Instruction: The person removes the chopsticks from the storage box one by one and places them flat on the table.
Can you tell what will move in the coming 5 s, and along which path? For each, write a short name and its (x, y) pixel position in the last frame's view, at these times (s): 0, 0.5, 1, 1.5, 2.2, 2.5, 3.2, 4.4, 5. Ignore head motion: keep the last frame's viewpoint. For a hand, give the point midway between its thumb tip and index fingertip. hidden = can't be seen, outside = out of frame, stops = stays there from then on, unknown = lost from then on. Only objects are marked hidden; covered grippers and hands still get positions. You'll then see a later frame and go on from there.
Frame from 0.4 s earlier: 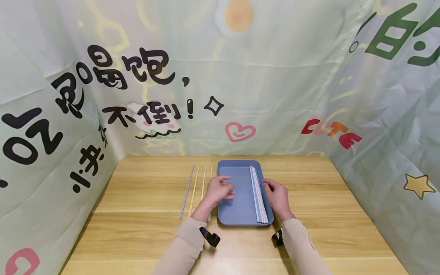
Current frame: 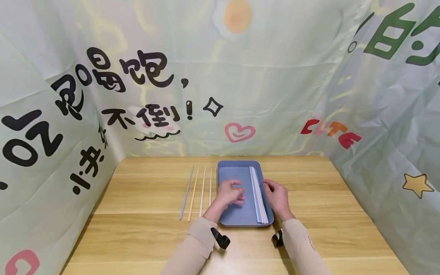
light cyan chopstick: (254, 194) (254, 194) (254, 194) (254, 194) (254, 195) (254, 195) (252, 195) (240, 185) (219, 180)
left hand: (247, 188) (252, 193) (257, 197) (258, 199) (258, 201) (258, 201) (258, 202) (243, 190) (221, 185)

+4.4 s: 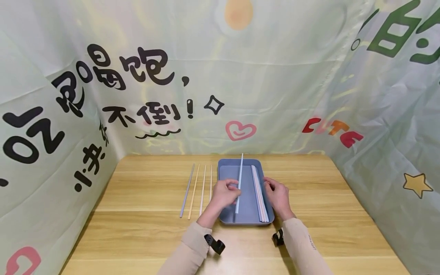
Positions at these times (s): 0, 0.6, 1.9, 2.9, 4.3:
light cyan chopstick: (240, 183) (219, 179) (181, 187) (181, 190) (181, 191)
left hand: (243, 189) (221, 184) (183, 192) (182, 195) (223, 182)

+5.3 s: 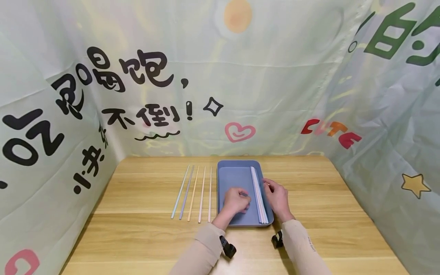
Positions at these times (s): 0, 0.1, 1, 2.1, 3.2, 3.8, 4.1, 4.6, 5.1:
periwinkle blue chopstick: (255, 195) (255, 195) (255, 195) (253, 195) (247, 195) (238, 184) (221, 181) (202, 182) (186, 187)
left hand: (254, 197) (255, 198) (259, 202) (257, 201) (254, 206) (241, 194) (224, 188) (205, 189) (188, 192)

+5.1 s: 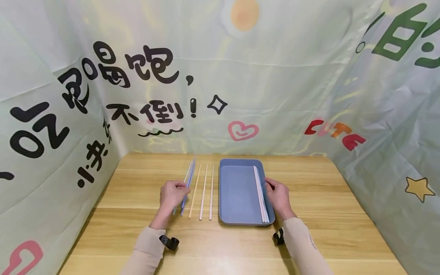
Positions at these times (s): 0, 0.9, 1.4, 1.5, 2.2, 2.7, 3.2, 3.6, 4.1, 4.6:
periwinkle blue chopstick: (188, 184) (175, 187) stops
left hand: (190, 189) (174, 198) (175, 198) (175, 198) (178, 189) (212, 181) (247, 190) (258, 200) (262, 201) (264, 202)

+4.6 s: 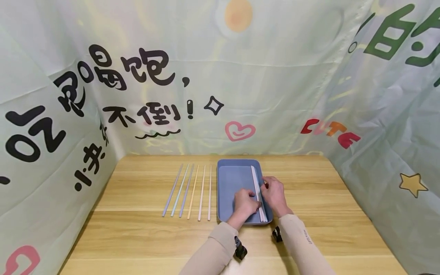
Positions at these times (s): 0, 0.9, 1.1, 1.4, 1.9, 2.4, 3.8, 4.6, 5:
pale pink chopstick: (256, 193) (253, 194) (251, 194) (250, 192) (240, 184) (216, 179) (166, 184) (162, 187) (163, 186)
left hand: (262, 201) (260, 205) (259, 204) (256, 201) (245, 192) (219, 186) (167, 192) (162, 195) (162, 194)

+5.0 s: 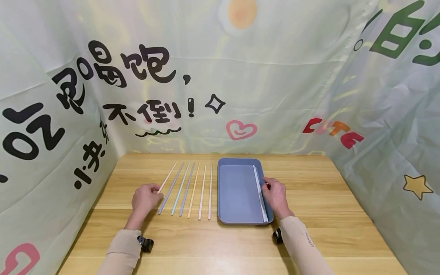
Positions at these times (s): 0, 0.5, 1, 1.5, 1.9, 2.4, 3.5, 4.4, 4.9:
left hand: (163, 193) (163, 193) (176, 178) (220, 182) (243, 190) (258, 199) (263, 202) (258, 206) (258, 204)

